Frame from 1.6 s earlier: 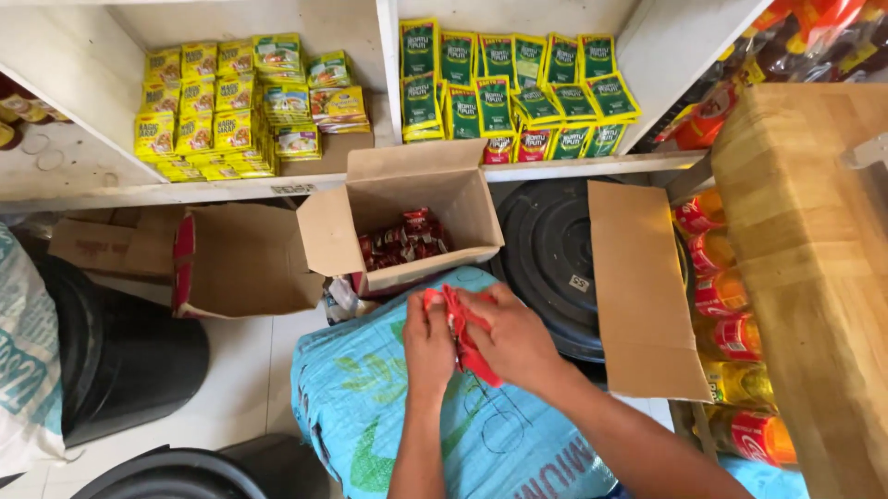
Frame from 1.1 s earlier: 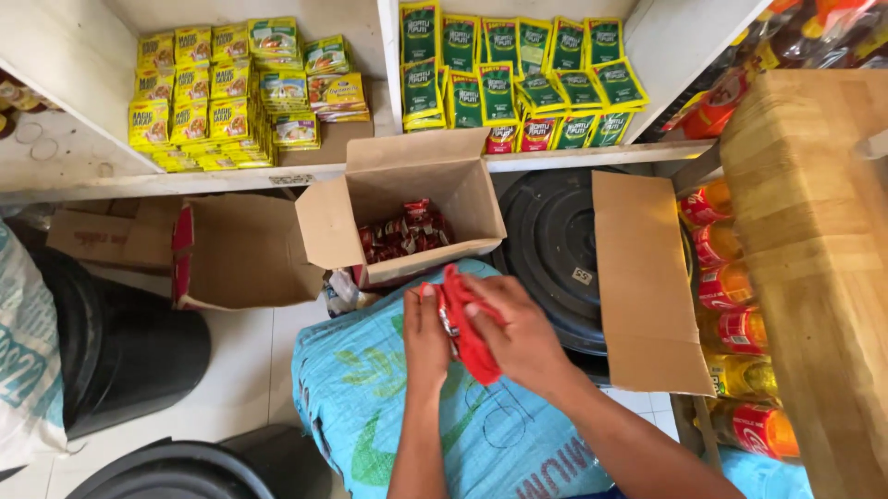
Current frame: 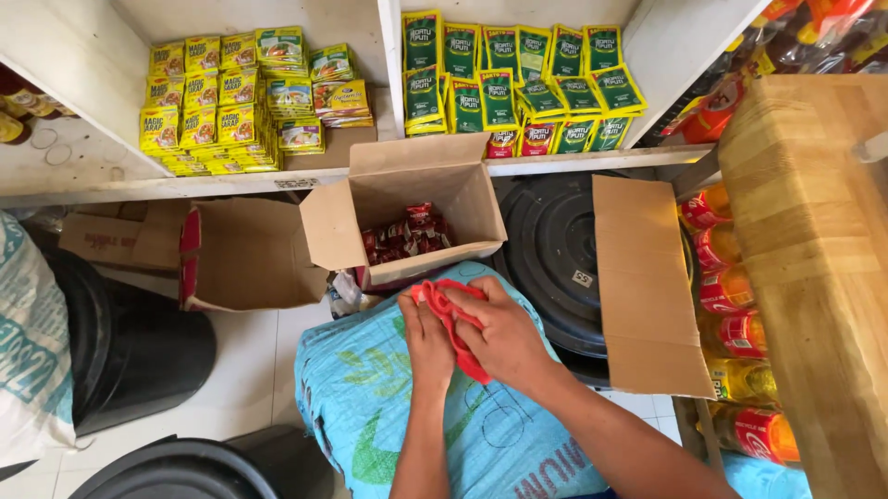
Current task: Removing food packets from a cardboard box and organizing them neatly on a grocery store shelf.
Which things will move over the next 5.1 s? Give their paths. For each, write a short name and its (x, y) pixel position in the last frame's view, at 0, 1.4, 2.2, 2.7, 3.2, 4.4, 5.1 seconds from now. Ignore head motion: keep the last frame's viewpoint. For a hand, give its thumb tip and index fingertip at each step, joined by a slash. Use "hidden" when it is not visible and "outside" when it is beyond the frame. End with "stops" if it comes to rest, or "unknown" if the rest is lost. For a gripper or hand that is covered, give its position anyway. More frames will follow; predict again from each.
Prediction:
red coffee sachet: (425, 298) (432, 304) (422, 293) (430, 293) (438, 322) (433, 300) (434, 312)
red wiping cloth: (461, 330) (499, 328) (448, 313) (458, 329) (455, 311) (457, 327) (459, 323)
left hand: (422, 290)/(437, 296) (422, 291)/(412, 277) (417, 295)/(430, 267) (396, 288)/(428, 259) (422, 279)/(442, 278) (419, 294)/(442, 269) (403, 297)/(429, 288)
right hand: (453, 323)/(438, 294) (507, 305)/(503, 279) (452, 320)/(446, 298) (447, 321)/(445, 302) (446, 298)/(440, 279) (451, 344)/(446, 322) (449, 335)/(441, 302)

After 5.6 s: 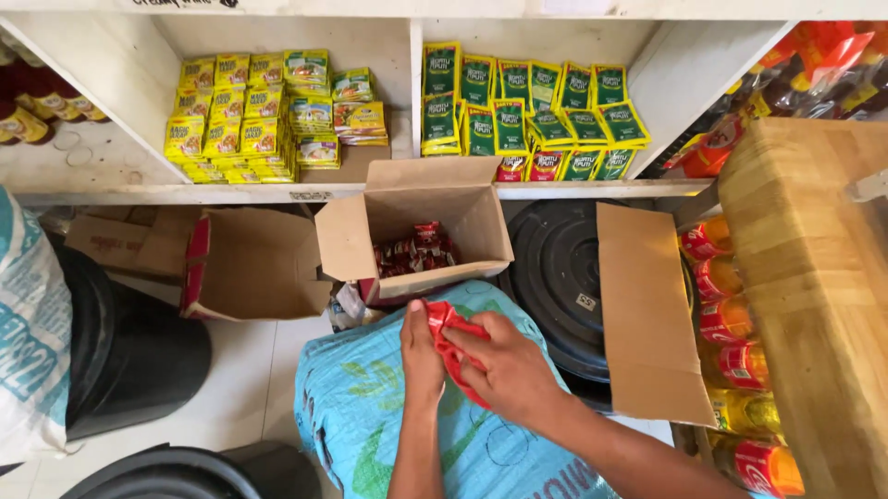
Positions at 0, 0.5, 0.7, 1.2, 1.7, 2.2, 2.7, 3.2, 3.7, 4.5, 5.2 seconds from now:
red coffee sachet: (437, 323) (456, 358) (454, 365) (452, 354) (417, 329) (414, 327) (441, 333) (445, 338) (446, 342) (426, 331) (434, 319)
red wiping cloth: (463, 356) (466, 344) (466, 351) (461, 331) (449, 396) (445, 370) (466, 355) (465, 365) (470, 359) (460, 385) (461, 381)
left hand: (420, 304)/(442, 308) (429, 307)/(451, 325) (428, 310)/(448, 330) (425, 305)/(453, 317) (389, 322)/(408, 316) (384, 318)/(409, 320) (424, 307)/(443, 330) (431, 311)/(446, 330) (430, 316)/(445, 309) (405, 321)/(425, 319) (400, 303)/(421, 301)
right hand: (458, 355)/(442, 329) (459, 330)/(447, 308) (457, 342)/(449, 320) (462, 328)/(455, 313) (445, 391)/(437, 367) (451, 385)/(440, 353) (457, 331)/(453, 315) (458, 345)/(445, 326) (466, 347)/(463, 325) (457, 389)/(454, 371) (453, 368)/(446, 357)

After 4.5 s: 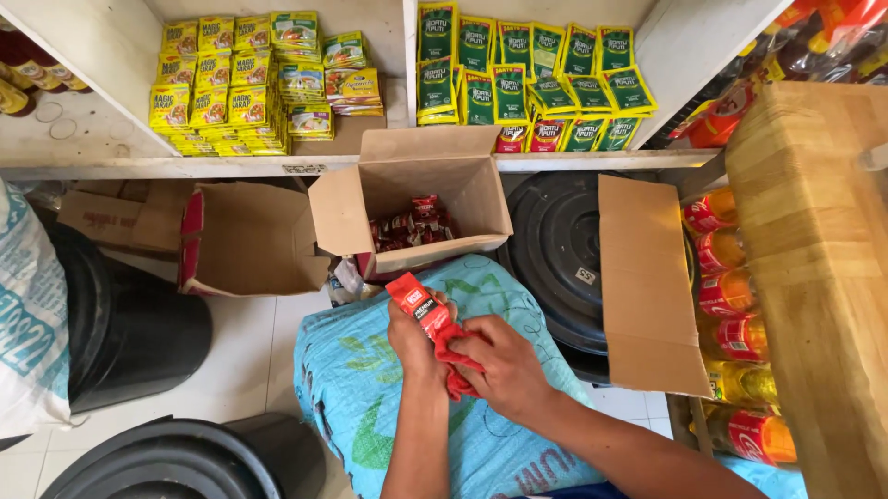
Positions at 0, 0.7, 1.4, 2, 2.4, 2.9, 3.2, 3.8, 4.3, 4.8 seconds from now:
red coffee sachet: (423, 308) (431, 295) (438, 305) (453, 320) (459, 323) (438, 314) (452, 318) (432, 304) (428, 305) (437, 313)
red wiping cloth: (457, 360) (457, 356) (476, 351) (481, 307) (478, 319) (465, 327) (476, 316) (490, 333) (495, 313) (458, 323)
left hand: (402, 298)/(422, 296) (395, 280)/(417, 278) (413, 285)/(436, 269) (425, 286)/(455, 258) (438, 291)/(455, 265) (435, 298)/(454, 261) (431, 302)/(455, 268) (386, 280)/(419, 283) (379, 277)/(416, 285) (402, 288)/(432, 302)
right hand: (454, 364)/(451, 347) (449, 344)/(443, 333) (480, 340)/(474, 324) (469, 285)/(464, 271) (466, 304)/(461, 288) (465, 322)/(458, 301) (469, 305)/(465, 286) (494, 314)/(490, 298) (504, 301)/(508, 276) (454, 330)/(442, 300)

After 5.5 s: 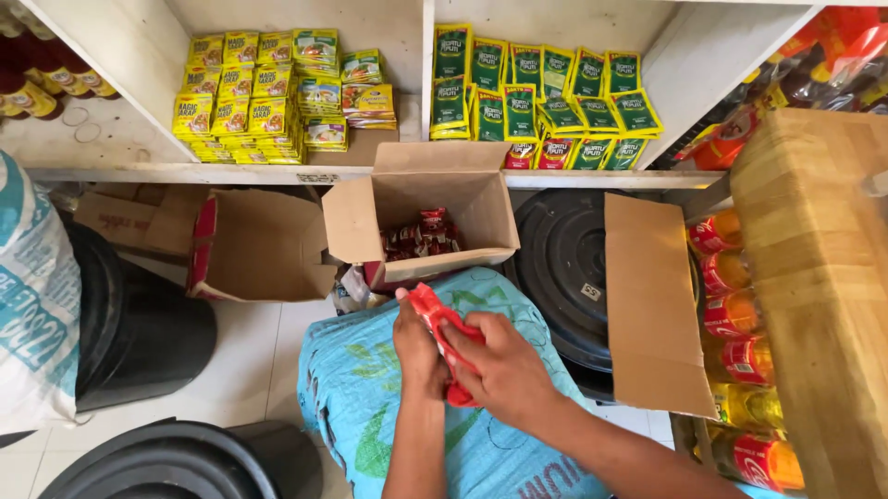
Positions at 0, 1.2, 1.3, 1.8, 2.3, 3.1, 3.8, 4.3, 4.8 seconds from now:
red coffee sachet: (430, 312) (419, 312) (423, 312) (457, 316) (459, 336) (421, 308) (420, 309) (461, 332) (463, 324)
red wiping cloth: (459, 355) (475, 374) (483, 356) (477, 297) (468, 305) (451, 347) (479, 333) (461, 278) (467, 272)
left hand: (399, 298)/(429, 313) (374, 299)/(414, 302) (389, 295)/(411, 288) (433, 296)/(452, 277) (424, 294)/(466, 308) (384, 300)/(406, 274) (369, 310)/(401, 285) (424, 298)/(463, 317) (427, 295)/(447, 269)
right hand: (454, 365)/(442, 330) (467, 359)/(457, 348) (485, 336)/(478, 323) (475, 300)/(475, 276) (472, 307)/(471, 287) (452, 365)/(440, 343) (471, 340)/(467, 319) (448, 297)/(448, 272) (461, 289)/(459, 267)

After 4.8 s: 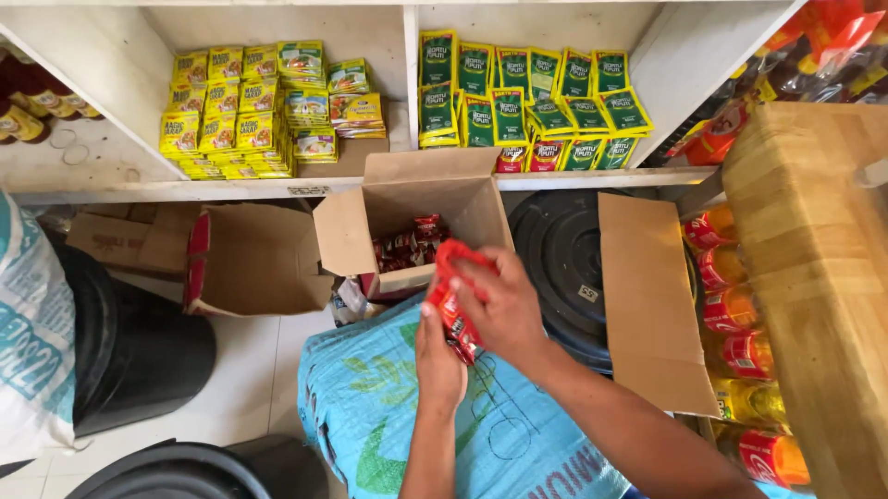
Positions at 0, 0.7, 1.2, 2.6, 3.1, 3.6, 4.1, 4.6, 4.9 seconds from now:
red coffee sachet: (457, 324) (452, 323) (469, 369) (466, 324) (443, 327) (441, 311) (449, 301) (430, 300) (451, 317)
red wiping cloth: (458, 272) (476, 321) (474, 336) (477, 276) (450, 299) (481, 331) (466, 356) (449, 309) (501, 346)
left hand: (418, 297)/(438, 269) (418, 294)/(438, 289) (448, 313)/(468, 304) (471, 323)/(469, 295) (424, 301)/(437, 292) (436, 292)/(428, 287) (428, 298)/(440, 277) (416, 308)/(446, 290) (426, 301)/(440, 287)
right hand: (453, 289)/(450, 266) (471, 292)/(463, 291) (470, 324)/(461, 308) (466, 270)/(467, 259) (449, 322)/(443, 303) (475, 332)/(471, 313) (464, 359)/(459, 343) (451, 337)/(446, 316) (496, 321)/(486, 326)

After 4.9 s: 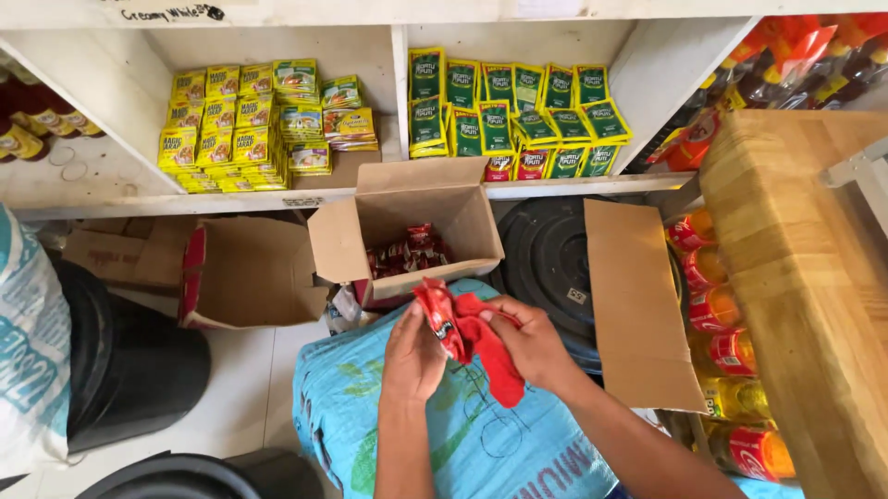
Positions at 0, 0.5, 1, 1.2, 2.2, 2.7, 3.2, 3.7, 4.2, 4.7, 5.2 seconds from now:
red coffee sachet: (441, 320) (436, 327) (419, 314) (414, 315) (440, 309) (434, 326) (443, 330) (459, 324) (466, 342) (463, 314) (466, 324)
red wiping cloth: (490, 348) (461, 335) (445, 337) (449, 349) (488, 343) (487, 356) (498, 367) (518, 355) (540, 359) (539, 345) (535, 353)
left hand: (416, 306)/(430, 292) (417, 306)/(435, 300) (402, 300)/(430, 305) (393, 298)/(411, 297) (409, 300)/(415, 285) (388, 311)/(408, 296) (398, 308)/(420, 296) (432, 307)/(432, 284) (440, 318)/(443, 313) (432, 303)/(432, 296) (413, 288)/(414, 307)
right hand: (485, 323)/(475, 328) (456, 328)/(450, 308) (443, 344)/(433, 320) (444, 359)/(435, 334) (472, 333)/(471, 302) (482, 335)/(465, 307) (482, 331)/(480, 346) (502, 327)/(497, 322) (513, 348)/(503, 333) (516, 327)/(503, 309) (503, 334)/(498, 337)

